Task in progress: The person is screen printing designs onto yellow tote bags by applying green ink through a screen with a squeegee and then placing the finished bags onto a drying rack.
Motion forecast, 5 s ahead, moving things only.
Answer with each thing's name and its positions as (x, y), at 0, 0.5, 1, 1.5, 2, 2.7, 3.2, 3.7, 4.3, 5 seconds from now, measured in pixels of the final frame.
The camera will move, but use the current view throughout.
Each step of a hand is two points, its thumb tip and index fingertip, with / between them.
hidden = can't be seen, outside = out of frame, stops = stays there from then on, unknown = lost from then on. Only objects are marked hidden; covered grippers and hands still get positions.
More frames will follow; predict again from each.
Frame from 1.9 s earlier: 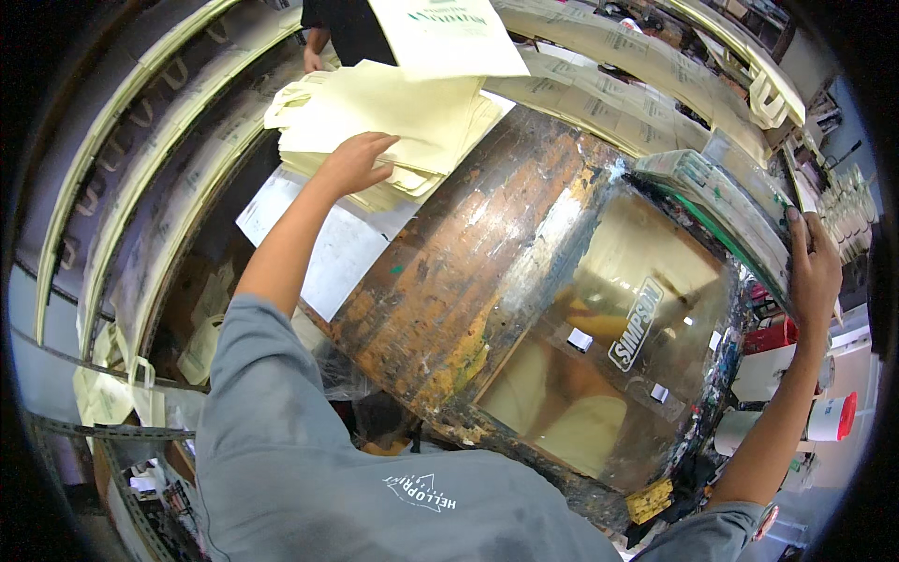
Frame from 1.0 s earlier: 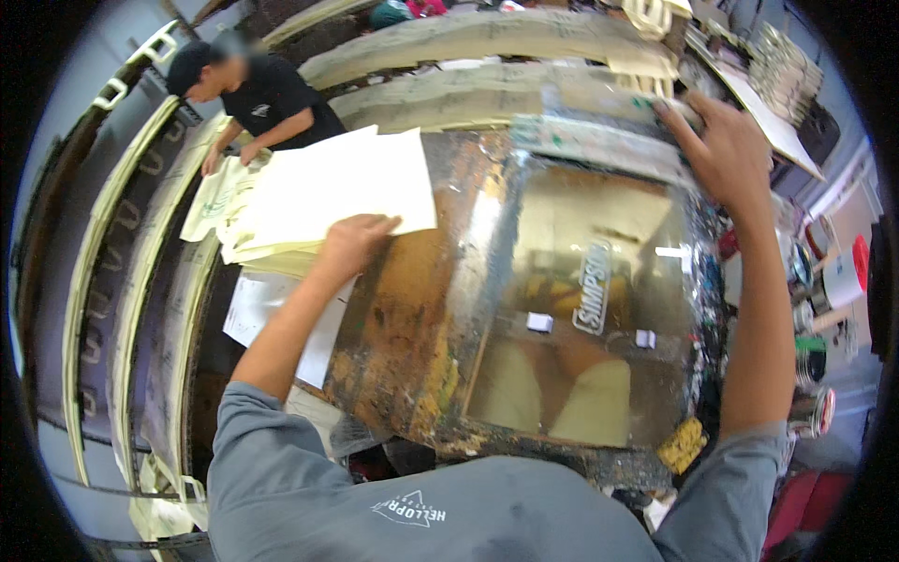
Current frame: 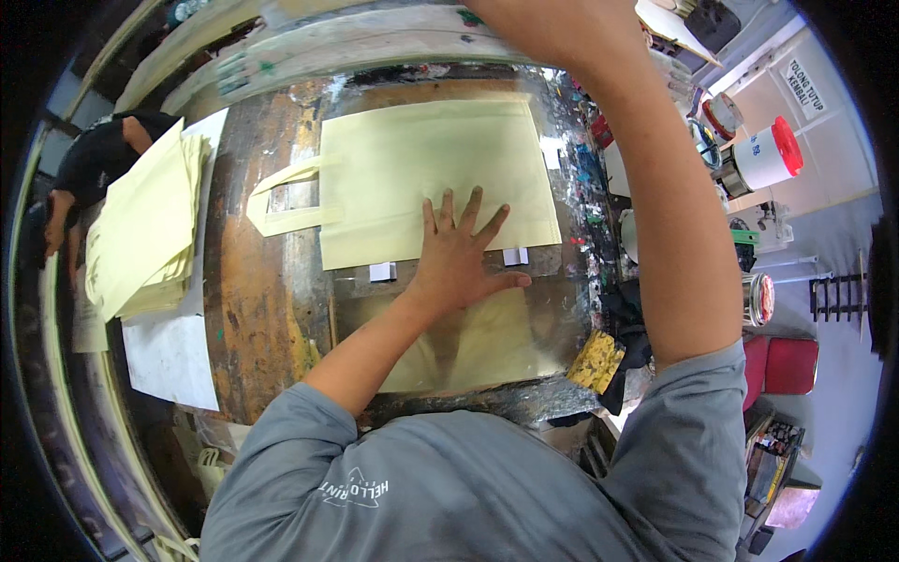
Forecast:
screen printing frame with green ink: (407, 45) (384, 97) (442, 165) (447, 172) (445, 170) (445, 170) (445, 170) (429, 146) (408, 76) (442, 80)
wooden squeegee: (379, 7) (375, 42) (440, 178) (432, 141) (433, 69) (437, 141) (436, 225) (417, 207) (403, 2) (435, 15)
yellow tote bag: (435, 180) (323, 187) (323, 187) (323, 187) (323, 187) (323, 187) (323, 187) (323, 187) (430, 159) (143, 158)
left hand: (525, 288)/(504, 211) (382, 186)/(315, 136) (397, 292)/(341, 238) (393, 303)/(336, 247) (396, 178)/(357, 120) (448, 152)/(401, 140) (434, 282)/(394, 211) (372, 256)/(313, 214) (325, 166)/(316, 156) (190, 294)/(155, 260)
right hand: outside (450, 59)/(507, 36) (497, 213)/(508, 167) (478, 160)/(481, 133) (467, 85)/(469, 58) (479, 162)/(475, 129) (480, 249)/(483, 214) (464, 222)/(503, 188) outside (510, 5)/outside

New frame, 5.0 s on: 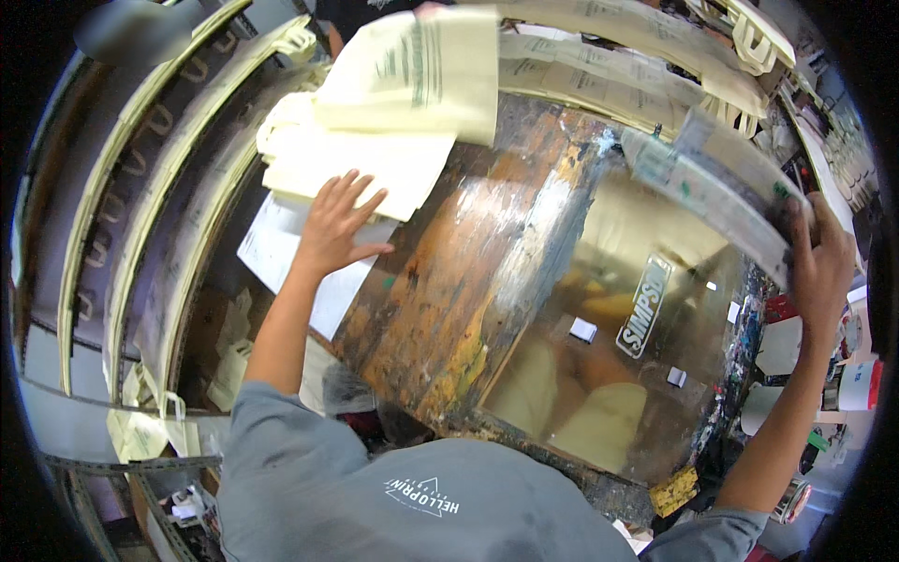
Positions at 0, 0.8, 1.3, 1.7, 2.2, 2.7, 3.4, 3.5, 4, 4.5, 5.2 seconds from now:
screen printing frame with green ink: (707, 208) (697, 170) (748, 216) (710, 212) (670, 266) (669, 272) (679, 271) (679, 271) (679, 271) (679, 271) (723, 245)
wooden squeegee: (742, 166) (737, 141) (770, 189) (741, 179) (662, 307) (666, 234) (685, 169) (686, 176) (674, 240) (646, 316) (737, 201)
yellow tote bag: (362, 159) (564, 232) (661, 276) (601, 234) (601, 234) (601, 234) (601, 234) (601, 234) (601, 234) (601, 234) (664, 297)
left hand: (383, 227)/(369, 174) (609, 337)/(621, 290) (649, 411)/(680, 350) (661, 298)/(634, 215) (581, 352)/(563, 276) (572, 361)/(558, 284) (688, 185)/(666, 144) (690, 184)/(659, 152) (676, 256)/(649, 220) (603, 356)/(604, 278) (572, 273)/(554, 248)
right hand: (794, 204)/(809, 196) (775, 171)/(795, 196) (789, 166)/(796, 215) (763, 217)/(790, 217) (680, 354)/(704, 324) (683, 265)/(697, 249) (696, 196)/(709, 177) (697, 200)/(711, 181) (692, 276)/(706, 252) (661, 354)/(680, 324) (756, 239)/(780, 242)

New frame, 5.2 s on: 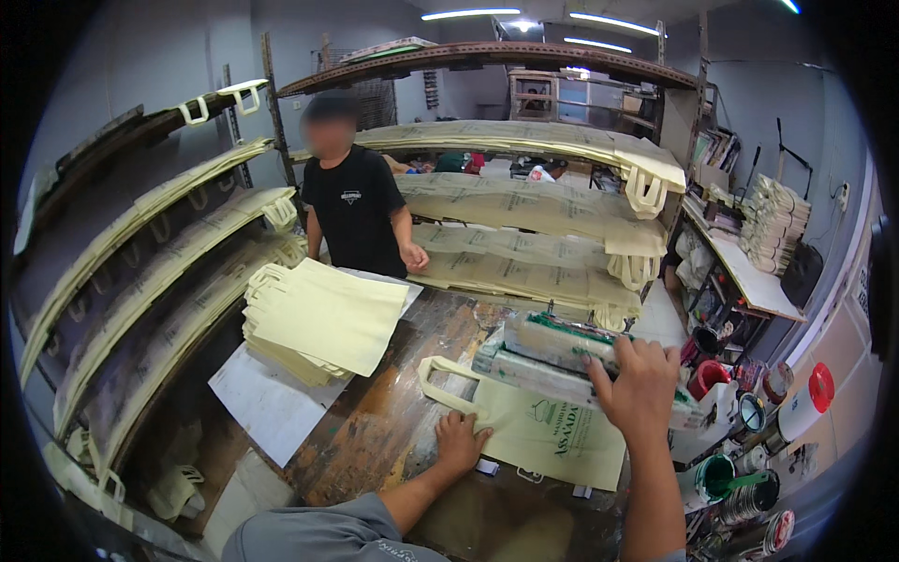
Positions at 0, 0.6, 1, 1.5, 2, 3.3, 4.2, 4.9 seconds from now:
screen printing frame with green ink: (583, 377) (551, 342) (573, 350) (568, 346) (566, 352) (595, 345) (581, 347) (584, 341)
wooden squeegee: (573, 341) (572, 315) (593, 308) (591, 309) (587, 316) (626, 310) (592, 310) (581, 309)
yellow tote bag: (548, 429) (402, 324) (261, 258) (261, 258) (261, 258) (261, 258) hidden hidden
yellow tote bag: (330, 312) (330, 312) (328, 316) (326, 322) (322, 306) (326, 310) (487, 394) (550, 415)
left hand: (484, 428)/(469, 410) (335, 280)/(325, 267) (344, 387)/(335, 362) (355, 376)/(355, 351) (315, 338)/(328, 324) (311, 355)/(325, 335) (507, 442)/(521, 432) (547, 511)/(560, 455)
right hand: (593, 362)/(620, 355) (605, 322)/(632, 317) (629, 321)/(653, 313) (629, 317)/(652, 312) (626, 322)/(651, 323) (677, 331)/(684, 305) (597, 315)/(629, 311) (596, 291)/(626, 315)

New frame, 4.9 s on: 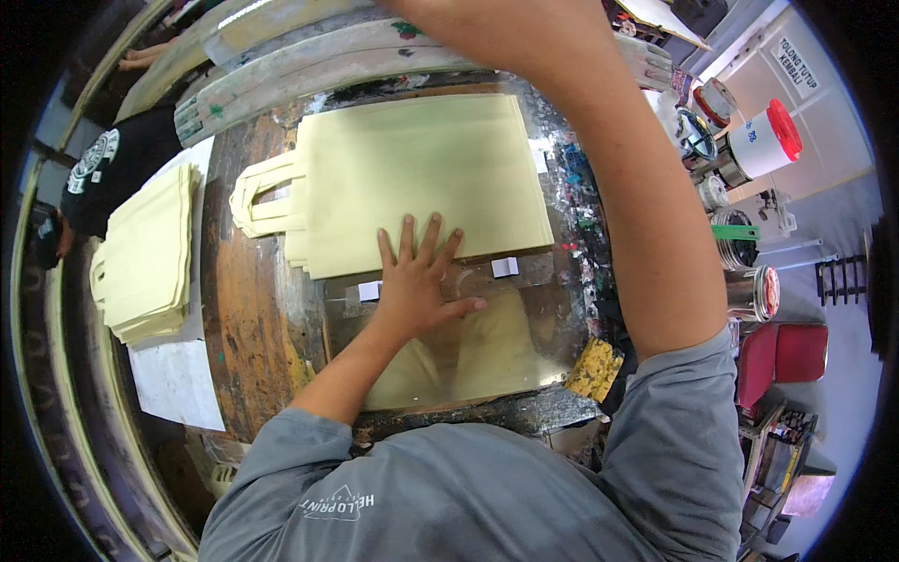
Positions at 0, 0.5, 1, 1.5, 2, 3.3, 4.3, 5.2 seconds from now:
screen printing frame with green ink: (393, 67) (379, 72) (337, 71) (356, 59) (400, 52) (431, 182) (427, 183) (421, 180)
wooden squeegee: (337, 14) (333, 21) (327, 11) (321, 2) outside (430, 173) (410, 136) (411, 105)
yellow tote bag: (421, 183) (421, 190) (409, 190) (420, 192) (423, 182) (304, 197) stops
left hand: (479, 306)/(456, 229) (480, 317)/(456, 242) (486, 309)/(457, 239) (376, 131)/(349, 94) (457, 193)/(438, 149) (397, 309)/(330, 260) (394, 325)/(327, 271) (412, 111)/(368, 108)
right hand: outside outside/(432, 6) outside/(437, 5) outside outside (481, 204)/(493, 155) (448, 147)/(447, 121) (445, 123)/(441, 92)

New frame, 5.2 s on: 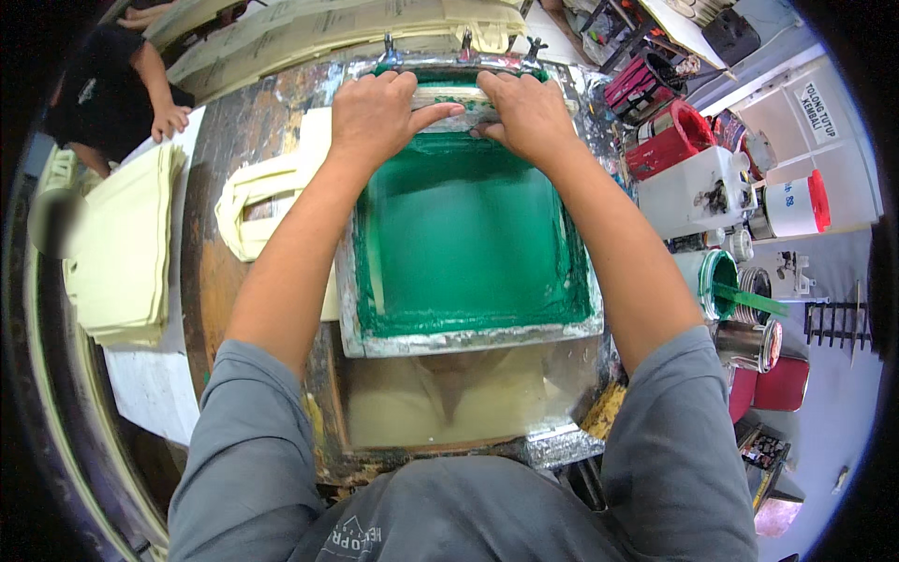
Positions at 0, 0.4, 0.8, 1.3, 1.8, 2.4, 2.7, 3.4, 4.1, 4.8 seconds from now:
screen printing frame with green ink: (471, 211) (471, 211) (473, 210) (391, 161) (473, 53) (499, 52) (540, 66) (428, 213) (468, 203) (471, 205)
wooden squeegee: (452, 103) (462, 268) (446, 299) (412, 47) outside outside outside (444, 164) (452, 210) (460, 57)
yellow tote bag: (309, 176) (309, 176) (309, 176) (309, 176) (364, 182) (209, 323) (291, 415) (291, 415) hidden hidden
yellow tote bag: hidden hidden hidden hidden (566, 299) (566, 299) (505, 222) (314, 248) stops
left hand: (456, 111)/(400, 98) (464, 286)/(407, 271) (380, 348)/(332, 310) (344, 256)/(264, 219) (202, 184)/(202, 181) (297, 261)/(259, 215) (522, 331)/(512, 252) (373, 279)/(319, 207) (407, 361)/(335, 293) (463, 66)/(412, 48)
right hand: (487, 128)/(488, 92) (505, 285)/(501, 247) (498, 301)/(478, 282) (532, 66)/(629, 29) outside outside unknown

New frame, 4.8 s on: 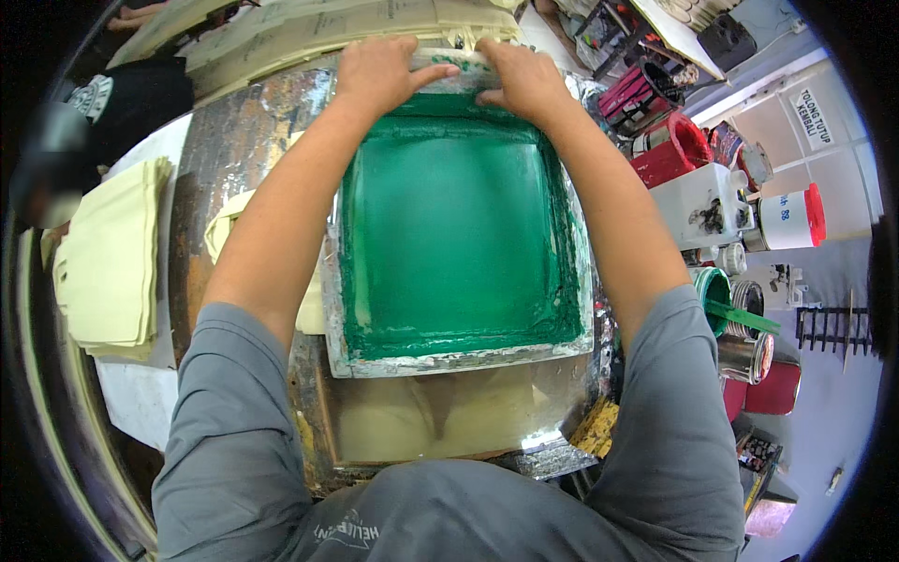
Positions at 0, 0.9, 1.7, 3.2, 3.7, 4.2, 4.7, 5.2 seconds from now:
screen printing frame with green ink: (461, 225) (461, 225) (423, 226) (464, 79) (417, 96) (449, 234) (405, 164) (461, 219)
wooden squeegee: (452, 67) (459, 288) (446, 139) outside (409, 21) (448, 245) (460, 108) (454, 229)
yellow tote bag: hidden hidden hidden (448, 225) (440, 234) (255, 277) (437, 240) (292, 239)
left hand: (454, 78)/(403, 58) (448, 306)/(391, 286) (324, 286)/(251, 238) (520, 366)/(515, 289) (530, 359)/(523, 285) (374, 352)/(306, 267) (417, 364)/(365, 271) (394, 363)/(325, 288)
right hand: (477, 95)/(482, 55) (498, 303)/(524, 277) (575, 185)/(645, 131) outside/(669, 48) outside/(660, 80) (502, 296)/(565, 237) (565, 80)/(655, 150) (532, 272)/(555, 222)

